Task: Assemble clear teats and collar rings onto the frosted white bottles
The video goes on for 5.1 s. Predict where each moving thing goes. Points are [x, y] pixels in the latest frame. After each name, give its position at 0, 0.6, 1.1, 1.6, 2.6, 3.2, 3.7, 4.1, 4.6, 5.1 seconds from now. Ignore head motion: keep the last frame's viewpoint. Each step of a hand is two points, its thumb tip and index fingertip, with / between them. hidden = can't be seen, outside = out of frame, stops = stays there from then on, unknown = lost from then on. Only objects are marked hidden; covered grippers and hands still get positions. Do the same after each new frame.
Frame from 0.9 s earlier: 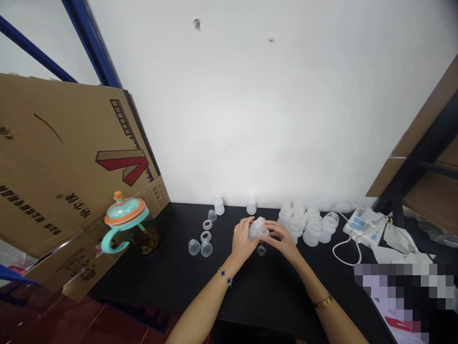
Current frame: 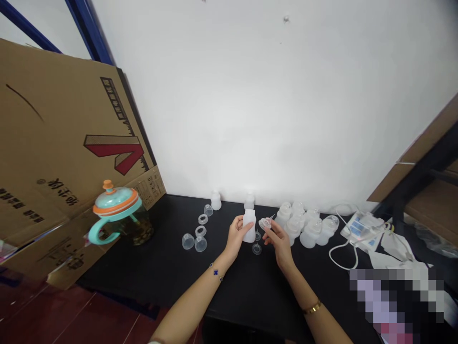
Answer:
left hand: [252, 222]/[249, 219] [243, 215]/[250, 218] [250, 222]/[249, 219] [245, 218]/[247, 217] [258, 233]/[252, 219] [256, 236]/[251, 220] [259, 237]/[256, 224] [261, 237]/[258, 223] stops
right hand: [266, 227]/[266, 219] [275, 223]/[268, 224] [266, 226]/[267, 220] [274, 222]/[267, 226] [274, 222]/[266, 221] [270, 224]/[268, 217] [268, 224]/[266, 217] stops

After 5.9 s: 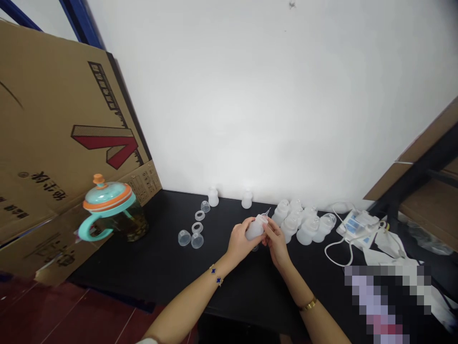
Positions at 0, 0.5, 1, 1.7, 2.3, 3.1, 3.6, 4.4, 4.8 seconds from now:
left hand: [262, 236]/[256, 220] [263, 236]/[256, 218] [263, 236]/[257, 217] [262, 236]/[257, 218] [262, 235]/[254, 215] [263, 238]/[256, 216] [258, 230]/[250, 213] [264, 238]/[256, 218] [259, 232]/[252, 215]
right hand: [264, 224]/[263, 216] [265, 223]/[262, 217] [265, 224]/[262, 217] [267, 223]/[265, 215] [272, 221]/[266, 215] stops

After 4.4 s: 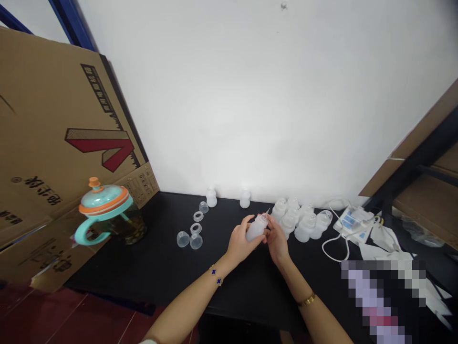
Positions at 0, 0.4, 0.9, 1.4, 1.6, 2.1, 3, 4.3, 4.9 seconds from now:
frosted white bottle: [255, 228] [251, 224] [249, 224] [252, 225] [253, 227] [251, 225] [255, 237] [251, 237] [250, 238]
clear teat with collar ring: [263, 219] [256, 214] [253, 213] [256, 214] [259, 216] [256, 214] [261, 219] stops
left hand: [262, 236]/[254, 217] [257, 230]/[250, 214] [257, 229]/[248, 213] [258, 230]/[250, 215] [259, 233]/[253, 218] [258, 231]/[252, 218] [263, 236]/[260, 223] [253, 226]/[260, 227] [255, 229]/[261, 227]
right hand: [271, 218]/[264, 214] [272, 219]/[264, 214] [272, 219]/[263, 216] [272, 218]/[266, 213] [270, 219]/[264, 213] [270, 219]/[263, 215] [266, 220]/[257, 218] [265, 222]/[253, 218] [263, 223]/[253, 217]

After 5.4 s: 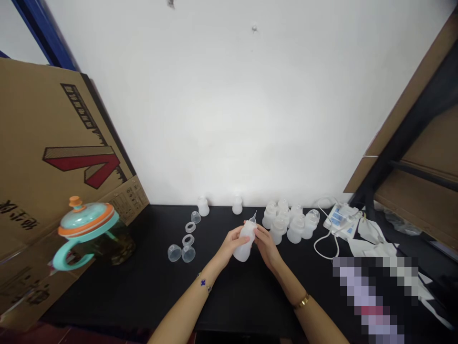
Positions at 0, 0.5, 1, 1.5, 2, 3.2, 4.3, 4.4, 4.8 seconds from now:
frosted white bottle: [245, 244] [246, 242] [246, 242] [248, 241] [247, 242] [232, 228] [240, 241] [242, 238] [246, 234]
clear teat with collar ring: [251, 224] [252, 223] [253, 223] [253, 224] [253, 225] [231, 213] [229, 227] [232, 223] [239, 219]
left hand: [251, 237]/[253, 230] [253, 238]/[253, 229] [254, 238]/[254, 229] [256, 241]/[253, 228] [256, 241]/[254, 228] [238, 224]/[234, 216] [242, 233]/[242, 229] [233, 223]/[239, 219] [202, 218]/[198, 210]
right hand: [254, 228]/[247, 223] [254, 228]/[248, 223] [254, 228]/[249, 224] [253, 228]/[251, 225] [252, 230]/[252, 227] [246, 234]/[245, 230] [238, 249]/[238, 237] [239, 245]/[240, 234] [242, 238]/[245, 230]

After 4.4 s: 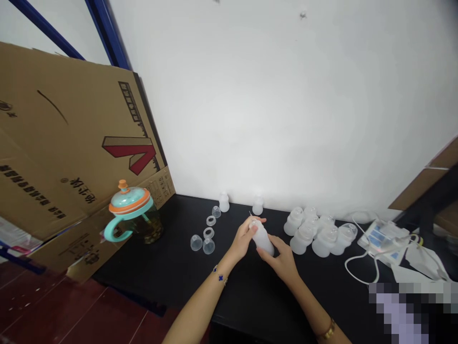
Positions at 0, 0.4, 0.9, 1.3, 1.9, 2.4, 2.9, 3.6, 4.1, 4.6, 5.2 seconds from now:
clear dome bottle cap: [216, 212] [217, 212] [219, 212] [220, 211] [243, 212] [242, 214] [247, 218] [250, 218] stops
left hand: [256, 224]/[262, 221] [222, 213]/[219, 205] [219, 216]/[219, 208] [222, 217]/[223, 211] [239, 210]/[237, 208] [236, 208]/[239, 211] [245, 213]/[245, 213] stops
right hand: [260, 247]/[261, 236] [264, 241]/[266, 233] [263, 241]/[265, 233] [263, 241]/[266, 232] [264, 240]/[267, 230] stops

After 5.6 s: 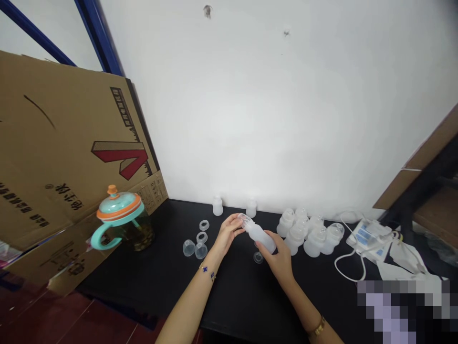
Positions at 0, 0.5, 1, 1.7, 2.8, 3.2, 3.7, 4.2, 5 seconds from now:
frosted white bottle: [263, 239] [263, 238] [263, 239] [261, 241] [262, 248] [263, 248] [264, 247] [253, 237] [247, 230]
clear dome bottle cap: [245, 222] [244, 221] [245, 221] [244, 221] [247, 226] [247, 226] [248, 225] [237, 216] [244, 216]
left hand: [242, 220]/[242, 216] [244, 221]/[243, 216] [245, 221]/[243, 217] [246, 222]/[249, 220] [252, 231]/[256, 229] [253, 232]/[257, 231] [253, 232]/[258, 230] [238, 218]/[244, 221] [249, 222]/[245, 215]
right hand: [260, 241]/[263, 233] [260, 241]/[263, 233] [260, 241]/[263, 234] [257, 244]/[260, 235] [256, 249]/[259, 241] [257, 249]/[259, 243] [257, 249]/[260, 242] [253, 248]/[258, 232] [264, 237]/[261, 238]

